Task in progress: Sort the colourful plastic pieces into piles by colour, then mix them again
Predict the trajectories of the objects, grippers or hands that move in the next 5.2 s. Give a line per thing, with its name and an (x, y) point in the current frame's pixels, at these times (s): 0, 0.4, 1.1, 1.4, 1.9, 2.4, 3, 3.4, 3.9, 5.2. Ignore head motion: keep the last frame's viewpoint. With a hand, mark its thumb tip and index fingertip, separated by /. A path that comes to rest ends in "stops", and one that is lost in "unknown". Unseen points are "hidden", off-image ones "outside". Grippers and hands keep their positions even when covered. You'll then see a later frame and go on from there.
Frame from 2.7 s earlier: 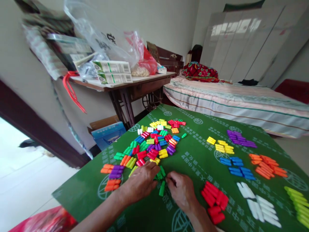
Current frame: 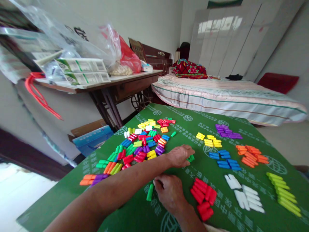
pair of green plastic pieces: (150, 176) (150, 176) (150, 176) (150, 176) (150, 176) (154, 177) (187, 166) stops
green plastic piece: (150, 192) (150, 192) (150, 192) (150, 192) (150, 192) (150, 192) (150, 192) (150, 192) (154, 189) (178, 160)
left hand: (189, 165)/(194, 155) (186, 164)/(190, 155) (183, 160)/(184, 151) (174, 160)/(174, 153) (143, 184)/(145, 181) (147, 182)/(152, 179) (187, 172)/(182, 167) (160, 170)/(156, 172) (149, 196)/(152, 190) (137, 178)/(142, 172)
right hand: (157, 181)/(155, 186) (157, 180)/(155, 185) (157, 181)/(154, 185) (157, 181)/(155, 186) (157, 182)/(155, 186) (156, 184)/(155, 190) (154, 191)/(157, 200) (154, 190)/(157, 199) (157, 186)/(162, 194) (154, 189)/(160, 197)

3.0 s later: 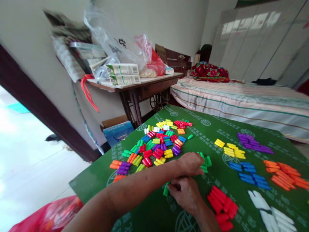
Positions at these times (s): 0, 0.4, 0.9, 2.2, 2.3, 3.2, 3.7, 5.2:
green plastic piece: (166, 189) (166, 189) (170, 183) (194, 161) stops
bunch of yellow plastic pieces: (159, 162) (159, 162) (159, 162) (162, 163) (163, 162) (193, 141) (230, 146) (228, 151)
left hand: (204, 175)/(198, 169) (178, 167)/(173, 168) (167, 189)/(169, 184) (156, 169)/(160, 166) (156, 168)/(160, 167) (192, 145)/(193, 142) (231, 143)/(231, 143) (141, 181)/(142, 175)
right hand: (171, 185)/(173, 194) (170, 185)/(173, 193) (175, 181)/(179, 190) (171, 184)/(176, 192) (171, 183)/(176, 192) (170, 176)/(169, 181) (168, 178)/(169, 182) (171, 179)/(176, 190)

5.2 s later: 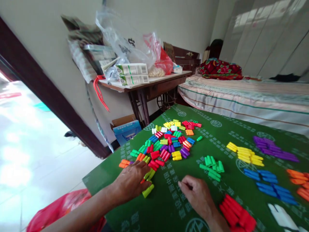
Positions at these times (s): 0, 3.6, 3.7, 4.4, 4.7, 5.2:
bunch of lime plastic pieces: (149, 174) (213, 133) stops
green plastic piece: (199, 139) hidden hidden (208, 142) (213, 151) (212, 156)
left hand: (150, 181)/(150, 175) (211, 140)/(207, 136) (211, 139)/(207, 135) (207, 144)/(207, 142) (211, 152)/(214, 150) (191, 135)/(193, 137)

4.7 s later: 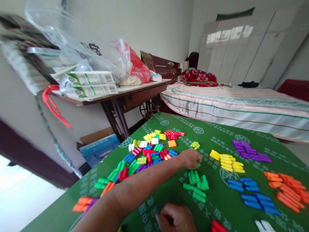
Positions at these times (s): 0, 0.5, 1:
green plastic piece: (198, 165) (197, 172) (197, 172)
left hand: (197, 167)/(200, 164) (174, 150)/(176, 152) (161, 157)/(167, 154)

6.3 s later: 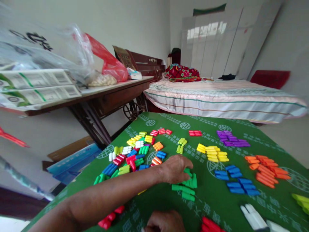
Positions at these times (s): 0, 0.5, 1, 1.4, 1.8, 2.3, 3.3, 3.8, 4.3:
bunch of red plastic pieces: (162, 131) (166, 131) (170, 132) (213, 200) (226, 230) (216, 230) stops
pair of red plastic pieces: (168, 132) (168, 132) (168, 132) (168, 132) (168, 132) (172, 131) (202, 231) (195, 225) (195, 225)
small bunch of red plastic pieces: (154, 133) (154, 133) (154, 133) (154, 133) (154, 133) (154, 133) (154, 133) (158, 131) (163, 129)
left hand: (188, 179)/(191, 174) (167, 134)/(166, 132) (170, 137)/(169, 134) (212, 214)/(217, 207) outside/(233, 229) (170, 135)/(174, 132) outside (162, 136)/(160, 133) (166, 133)/(162, 131)

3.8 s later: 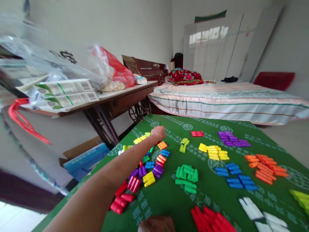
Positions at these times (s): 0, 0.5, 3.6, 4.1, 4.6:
small bunch of red plastic pieces: (163, 131) (166, 129) hidden hidden outside
bunch of orange plastic pieces: (162, 145) (162, 145) (162, 145) (166, 144) (173, 142)
left hand: (166, 135)/(164, 133) (169, 132)/(165, 131) (177, 147)/(177, 145) (167, 146)/(164, 144) (173, 147)/(172, 144)

